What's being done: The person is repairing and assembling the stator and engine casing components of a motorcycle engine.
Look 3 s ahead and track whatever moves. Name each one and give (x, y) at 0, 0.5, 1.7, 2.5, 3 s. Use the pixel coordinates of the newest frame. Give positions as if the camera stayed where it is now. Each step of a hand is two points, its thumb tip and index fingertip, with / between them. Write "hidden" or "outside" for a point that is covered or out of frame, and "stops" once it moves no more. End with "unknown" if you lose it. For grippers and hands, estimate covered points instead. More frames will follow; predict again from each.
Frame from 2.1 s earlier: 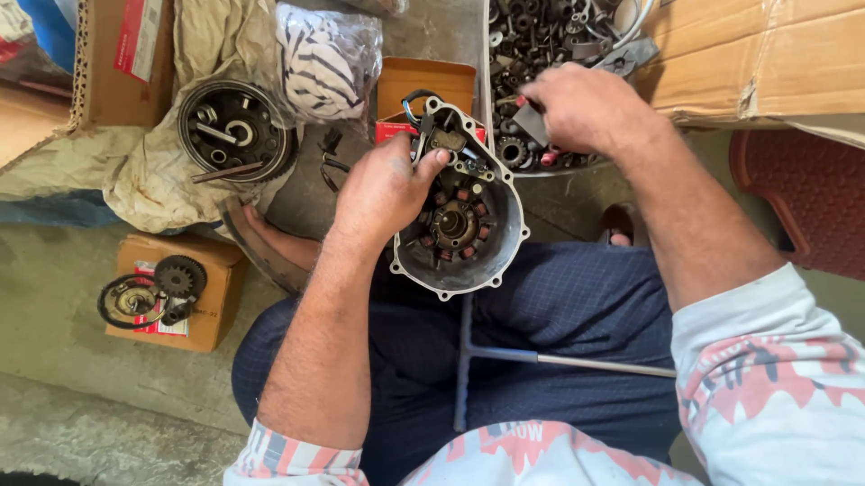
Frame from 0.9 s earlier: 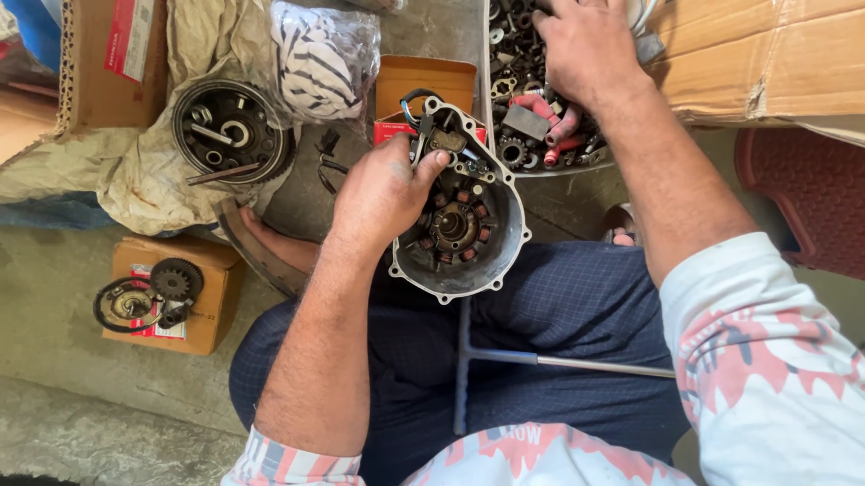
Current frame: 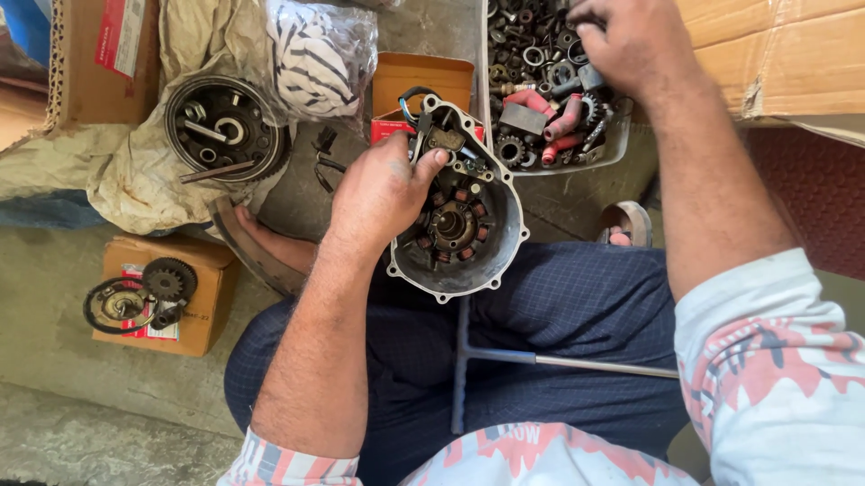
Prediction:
right hand: (586, 30)/(573, 22) (569, 46)/(553, 11) (569, 66)/(547, 23) (576, 27)/outside (574, 31)/outside

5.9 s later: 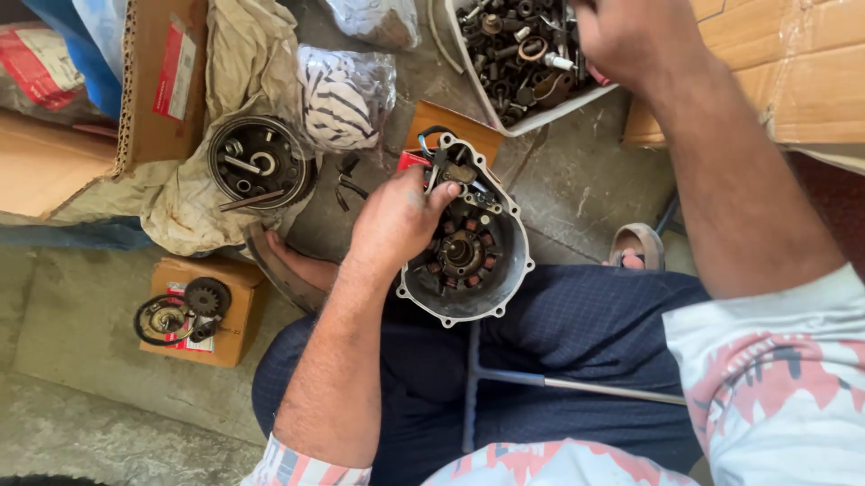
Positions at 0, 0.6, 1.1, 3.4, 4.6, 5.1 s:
white plastic tub of metal parts: (547, 34) (543, 60) stops
right hand: (592, 18)/(567, 10) (543, 46)/(538, 49) (545, 41)/(559, 33) (525, 81)/(530, 60) (533, 59)/(521, 71) (545, 88)/(536, 86)

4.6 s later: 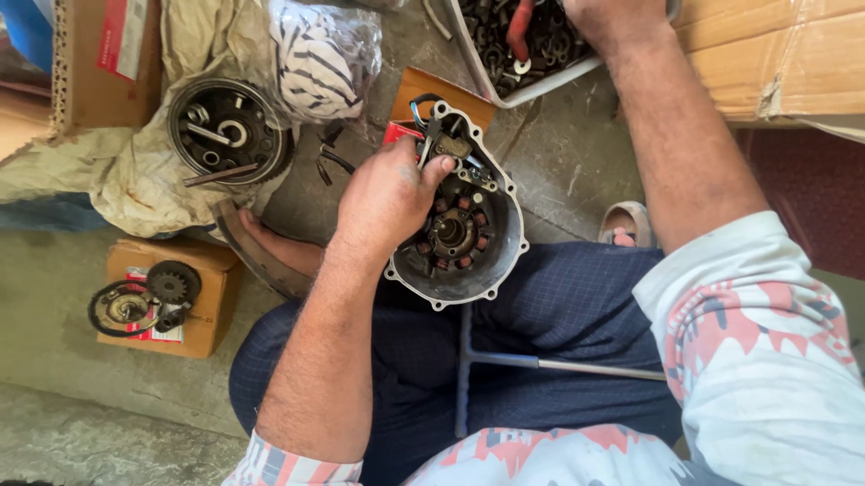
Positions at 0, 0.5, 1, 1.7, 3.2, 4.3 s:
right hand: (540, 1)/(525, 15) (550, 36)/(539, 35) (573, 25)/(565, 8) (570, 11)/outside (468, 20)/outside (531, 67)/(531, 38)

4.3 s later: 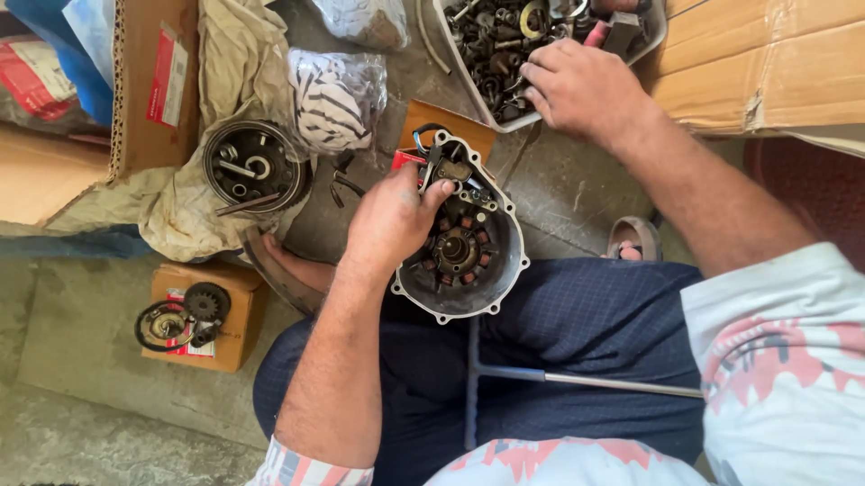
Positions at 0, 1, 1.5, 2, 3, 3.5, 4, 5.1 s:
right hand: (528, 97)/(526, 72) (505, 85)/(533, 71) (489, 58)/(509, 50) (494, 60)/(510, 45) (490, 86)/(510, 68) (487, 90)/(467, 61) (508, 24)/(488, 11) (470, 78)/(473, 51)

